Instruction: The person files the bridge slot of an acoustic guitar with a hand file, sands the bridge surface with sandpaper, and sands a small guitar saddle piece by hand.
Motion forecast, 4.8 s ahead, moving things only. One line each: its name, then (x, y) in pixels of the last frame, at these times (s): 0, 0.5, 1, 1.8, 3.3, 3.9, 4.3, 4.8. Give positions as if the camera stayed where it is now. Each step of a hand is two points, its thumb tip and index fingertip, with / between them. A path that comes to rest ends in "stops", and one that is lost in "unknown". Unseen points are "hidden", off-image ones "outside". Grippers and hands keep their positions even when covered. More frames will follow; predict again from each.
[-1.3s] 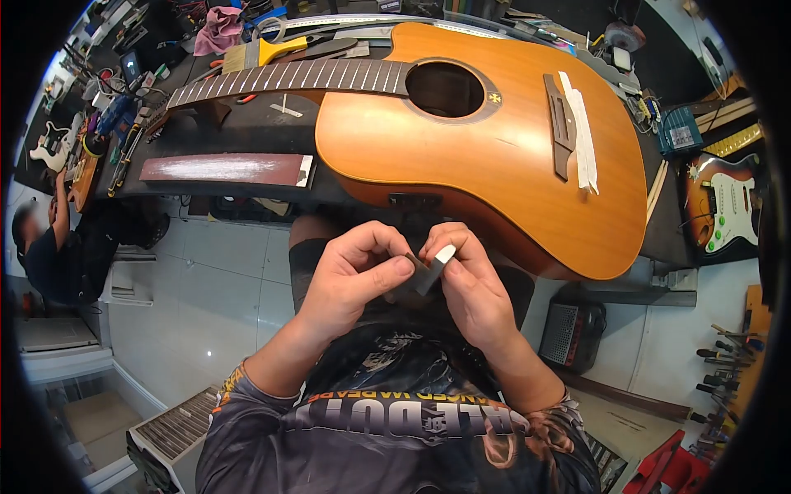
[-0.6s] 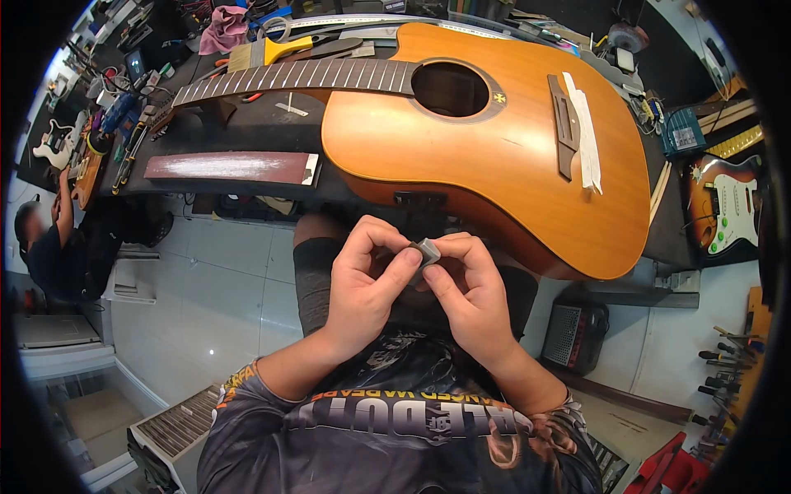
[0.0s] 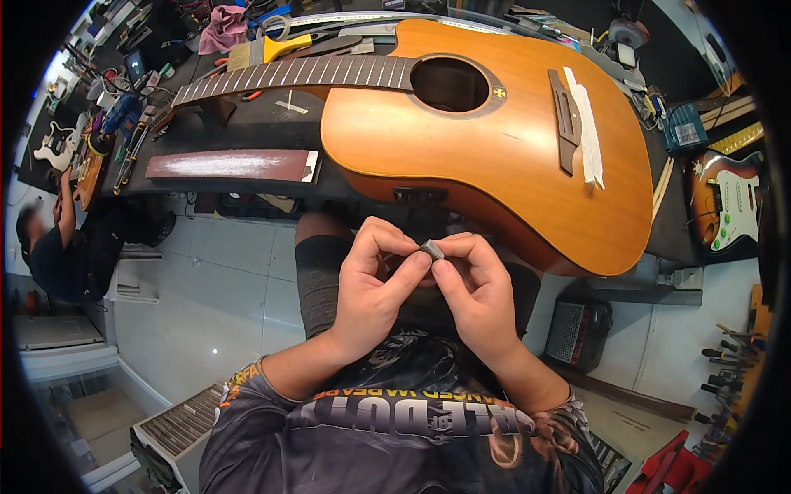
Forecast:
small white guitar saddle piece: (435, 248) (438, 248) (426, 248) (437, 253) (436, 249) (435, 248) (439, 263) (442, 279)
small dark sandpaper piece: (428, 252) (430, 252) (417, 268) (430, 267) (432, 262) (424, 272) (447, 273) (447, 269)
left hand: (424, 259)/(412, 253) (426, 260)/(416, 255) (409, 254)/(406, 245) (418, 257)/(417, 252) (424, 262)/(418, 254) (421, 268)/(421, 238) (434, 283)/(425, 259) (439, 289)/(432, 273)
right hand: (434, 264)/(428, 250) (433, 266)/(431, 248) (425, 278)/(424, 247) (441, 264)/(429, 248) (438, 269)/(432, 239) (437, 263)/(443, 251) (445, 268)/(454, 255) (443, 286)/(448, 270)

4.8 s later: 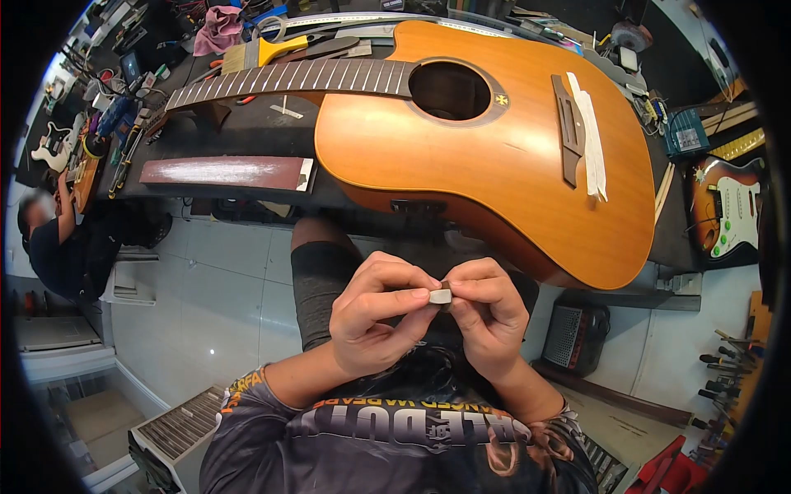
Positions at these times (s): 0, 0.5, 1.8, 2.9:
small white guitar saddle piece: (440, 296) (438, 301) (438, 302) (462, 367)
small dark sandpaper piece: (445, 287) (441, 291) (440, 292) (455, 378)
left hand: (437, 306)/(429, 294) (434, 307)/(429, 295) (432, 305)/(432, 299) (449, 380)/(455, 391)
right hand: (441, 303)/(446, 287) (436, 307)/(444, 294) (436, 312)/(442, 291) (465, 362)/(462, 355)

